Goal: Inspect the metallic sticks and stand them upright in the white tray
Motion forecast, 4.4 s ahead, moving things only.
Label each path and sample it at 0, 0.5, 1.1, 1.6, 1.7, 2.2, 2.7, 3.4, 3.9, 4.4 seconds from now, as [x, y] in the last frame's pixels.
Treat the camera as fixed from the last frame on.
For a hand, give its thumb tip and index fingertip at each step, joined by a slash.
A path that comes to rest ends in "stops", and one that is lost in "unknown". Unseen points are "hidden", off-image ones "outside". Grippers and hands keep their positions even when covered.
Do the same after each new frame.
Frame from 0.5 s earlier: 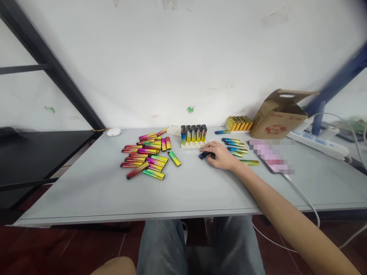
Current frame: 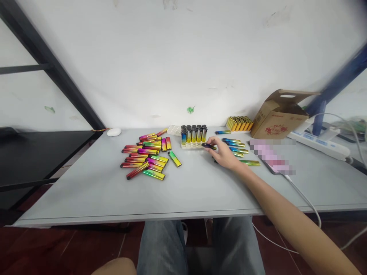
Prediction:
blue-gold metallic lighter: [209, 146] [222, 141] [223, 139] [207, 149] [207, 149] [192, 147] [192, 148] [193, 151] [194, 151] [197, 152]
right hand: [207, 149]/[208, 146] [218, 137]/[215, 135] [225, 132]/[215, 132] [207, 150]/[200, 145] [208, 148]/[200, 141] [222, 142]/[222, 133] [226, 142]/[229, 139] stops

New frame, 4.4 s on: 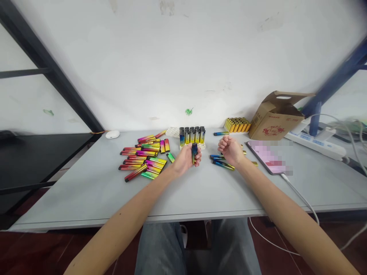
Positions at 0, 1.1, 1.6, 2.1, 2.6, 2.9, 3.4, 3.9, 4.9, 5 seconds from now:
blue-gold metallic lighter: [194, 154] [198, 152] [195, 138] [188, 140] stops
blue-gold metallic lighter: [218, 157] [218, 157] [218, 157] [218, 157] [218, 157] [218, 157] [218, 157] [218, 157] [202, 150] [199, 150]
left hand: [193, 143]/[199, 152] [205, 154]/[204, 154] [189, 141]/[187, 139] [176, 135]/[178, 136] [178, 135]/[180, 137] [178, 135]/[181, 137] [180, 139]/[183, 142] [191, 150]/[193, 153] [202, 158]/[201, 150] [202, 157]/[201, 150]
right hand: [223, 145]/[227, 141] [205, 146]/[201, 140] [201, 136]/[201, 133] [194, 138]/[193, 135] [192, 138]/[191, 137] [194, 139]/[188, 136] [229, 137]/[225, 139] [226, 148]/[226, 151] [202, 151]/[205, 149] [200, 153]/[202, 150]

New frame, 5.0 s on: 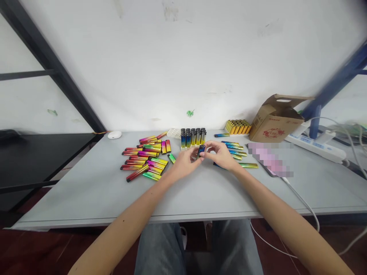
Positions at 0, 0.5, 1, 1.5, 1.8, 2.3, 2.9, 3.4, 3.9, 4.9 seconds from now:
blue-gold metallic lighter: [201, 151] [189, 150] [188, 152] [187, 152] [187, 153] [188, 153] [190, 153] [194, 151] [194, 152] [201, 138]
left hand: [203, 158]/[203, 151] [195, 149]/[195, 148] [188, 140]/[191, 153] [188, 143]/[189, 153] [189, 145]/[191, 153] [189, 145]/[191, 152] [189, 143]/[193, 152] [199, 147]/[201, 149] [201, 148]/[202, 151] [197, 150]/[196, 151]
right hand: [201, 154]/[203, 151] [229, 146]/[228, 145] [227, 147]/[227, 146] [226, 148]/[225, 147] [225, 149]/[225, 147] [225, 149]/[224, 147] [225, 149]/[224, 148] [225, 149]/[224, 147] [220, 149]/[219, 150] [205, 136]/[205, 134]

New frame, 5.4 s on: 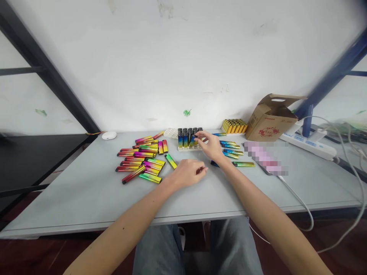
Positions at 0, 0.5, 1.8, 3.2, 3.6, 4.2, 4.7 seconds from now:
blue-gold metallic lighter: [214, 163] [214, 163] [221, 165] [209, 142] [196, 149] [184, 151] [188, 155]
left hand: [205, 170]/[201, 175] [202, 170]/[204, 164] [198, 164]/[199, 163] [198, 161]/[199, 158] [202, 156]/[202, 152] [187, 142]/[193, 148] [189, 145]/[191, 155]
right hand: [196, 139]/[194, 135] [198, 139]/[193, 135] [216, 166]/[218, 161] [212, 133]/[205, 134] [197, 148]/[198, 146] [218, 143]/[222, 142] [217, 145]/[220, 143]

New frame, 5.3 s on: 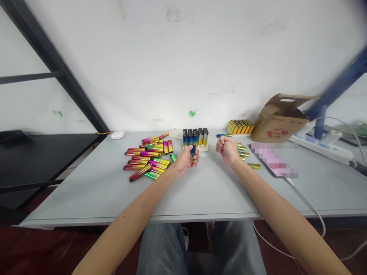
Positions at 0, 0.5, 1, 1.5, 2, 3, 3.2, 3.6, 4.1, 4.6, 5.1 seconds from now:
blue-gold metallic lighter: [193, 155] [194, 155] [195, 155] [199, 154] [201, 146] [200, 141] stops
blue-gold metallic lighter: [238, 157] [238, 157] [238, 157] [238, 157] [238, 157] [238, 157] [238, 157] [233, 156] [222, 152] [198, 153] [193, 154]
left hand: [193, 147]/[195, 154] [194, 147]/[197, 155] [194, 147]/[199, 152] [205, 153]/[207, 155] [205, 153]/[204, 151] [199, 154]/[200, 152] [199, 153]/[200, 153] [201, 154]/[201, 156] [202, 156]/[202, 157] [208, 155]/[206, 161] [193, 140]/[199, 156]
right hand: [221, 146]/[224, 144] [220, 146]/[223, 144] [220, 146]/[222, 145] [206, 145]/[202, 140] [205, 144]/[206, 139] [207, 141]/[202, 135] [211, 139]/[207, 130] [226, 154]/[227, 150] [218, 149]/[219, 147] [206, 146]/[201, 142] [218, 143]/[224, 142]

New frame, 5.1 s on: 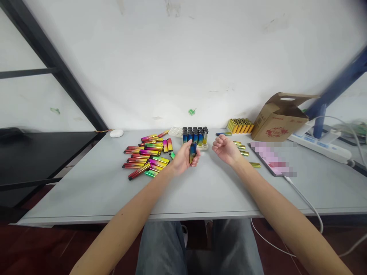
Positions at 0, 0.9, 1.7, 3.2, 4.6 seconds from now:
blue-gold metallic lighter: [193, 153] [192, 155] [193, 154] [199, 152] [207, 139]
left hand: [193, 139]/[198, 154] [193, 147]/[195, 154] [193, 146]/[195, 153] [205, 151]/[206, 151] [196, 148]/[197, 150]
right hand: [217, 141]/[224, 140] [217, 145]/[224, 144] [216, 144]/[224, 144] [210, 143]/[206, 140] [210, 139]/[209, 134]

